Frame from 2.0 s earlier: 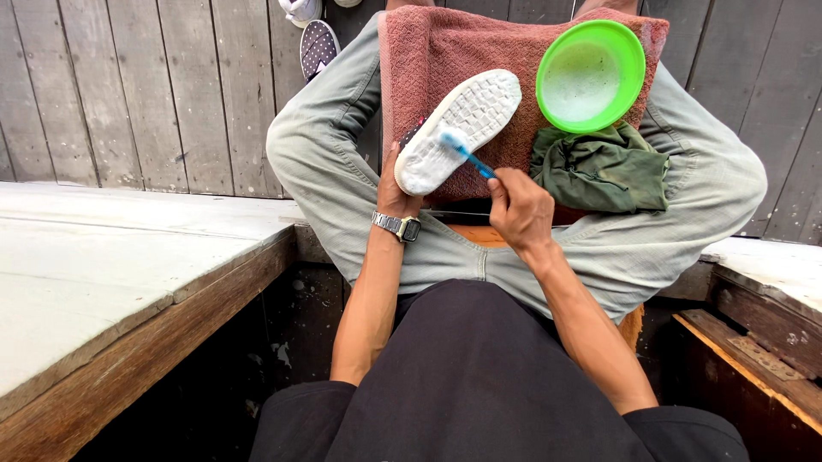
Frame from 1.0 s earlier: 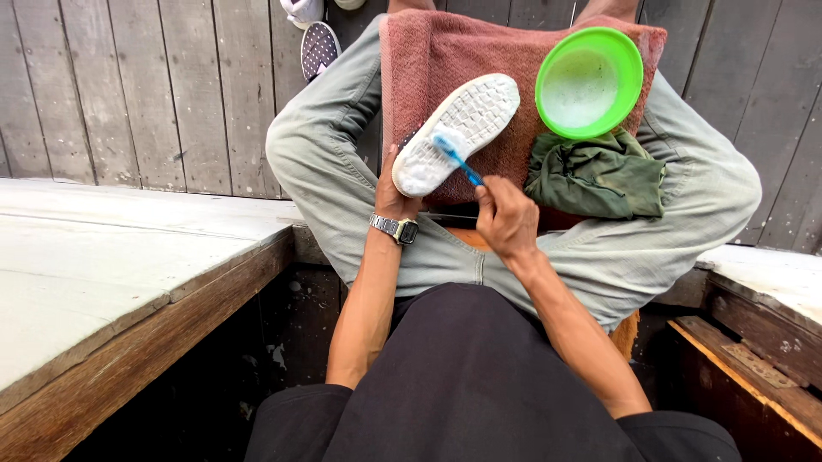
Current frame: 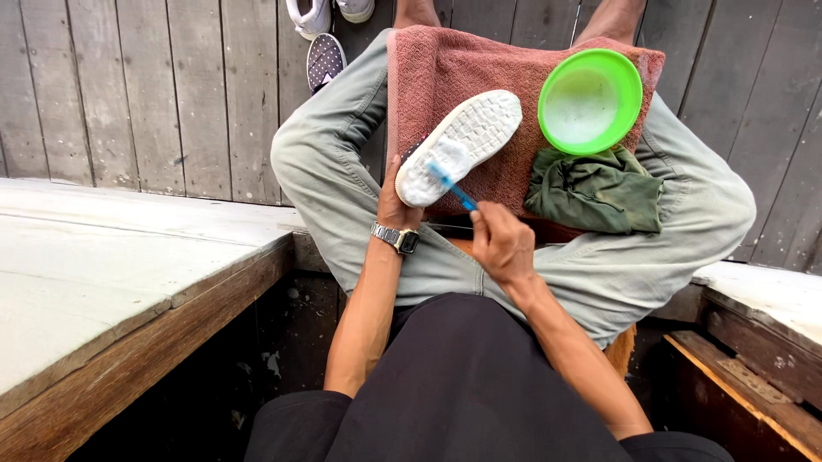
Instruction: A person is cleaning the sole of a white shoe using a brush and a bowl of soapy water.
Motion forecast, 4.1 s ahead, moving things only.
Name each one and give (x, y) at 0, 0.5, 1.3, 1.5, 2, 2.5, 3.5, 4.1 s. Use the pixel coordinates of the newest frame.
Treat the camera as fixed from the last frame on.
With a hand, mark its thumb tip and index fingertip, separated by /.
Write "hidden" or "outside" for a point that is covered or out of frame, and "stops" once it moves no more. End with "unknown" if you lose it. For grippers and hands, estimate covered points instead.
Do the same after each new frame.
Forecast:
blue toothbrush: (460, 194) (463, 196) (475, 184) (460, 201) (461, 189) (459, 195) (453, 197) (446, 203)

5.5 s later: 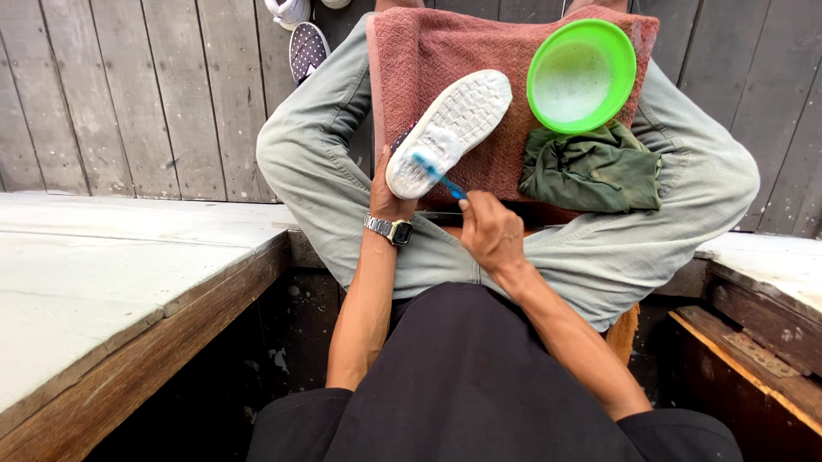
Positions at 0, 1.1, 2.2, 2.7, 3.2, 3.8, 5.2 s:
blue toothbrush: (448, 185) (461, 162) (462, 168) (450, 183) (479, 155) (458, 166) (469, 167)
right hand: (457, 212)/(462, 210) (476, 178)/(479, 169) (471, 191)/(471, 184) (474, 190)/(474, 184) (487, 180)/(487, 173) (482, 175)/(481, 171) (480, 188)/(480, 182)

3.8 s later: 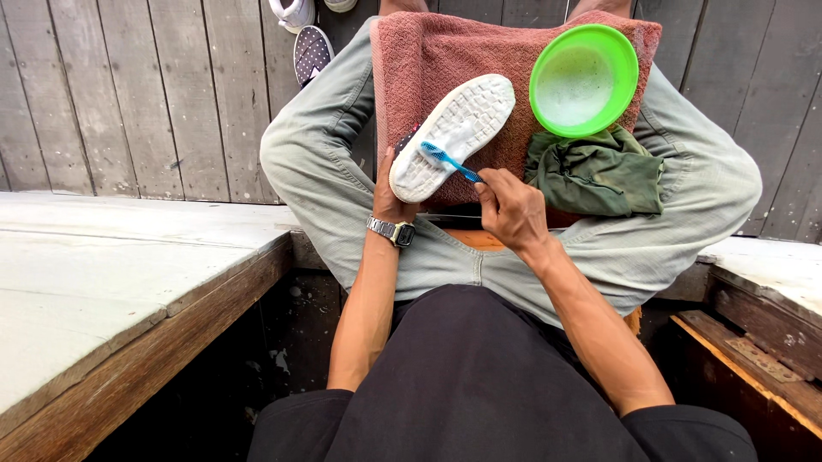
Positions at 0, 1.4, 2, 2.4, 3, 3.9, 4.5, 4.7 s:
blue toothbrush: (460, 168) (470, 169) (460, 182) (460, 167) (466, 171) (452, 185) (458, 181) (465, 171)
right hand: (483, 177)/(483, 173) (481, 190)/(481, 184) (474, 195)/(481, 197) (470, 189)/(481, 196) (471, 188)/(481, 195) (469, 189)/(478, 197) (470, 192)/(480, 197) (468, 196)/(478, 200)

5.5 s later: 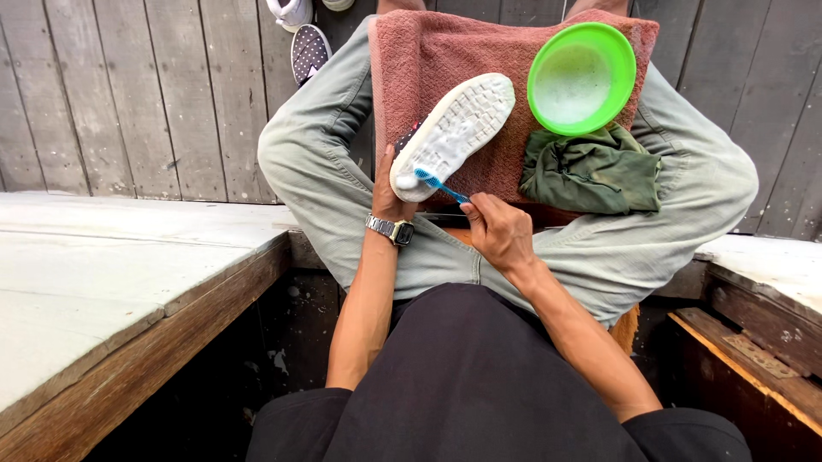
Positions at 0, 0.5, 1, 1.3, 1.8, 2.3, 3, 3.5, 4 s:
blue toothbrush: (450, 191) (434, 203) (457, 183) (471, 172) (480, 153) (477, 161) (480, 161) (468, 171) (441, 185)
right hand: (467, 199)/(476, 206) (448, 218)/(456, 218) (464, 203)/(472, 204) (473, 195)/(480, 198) (487, 175)/(493, 182) (490, 173)/(497, 183) (483, 186)/(477, 200) (471, 187)/(461, 199) (443, 202)/(437, 216)

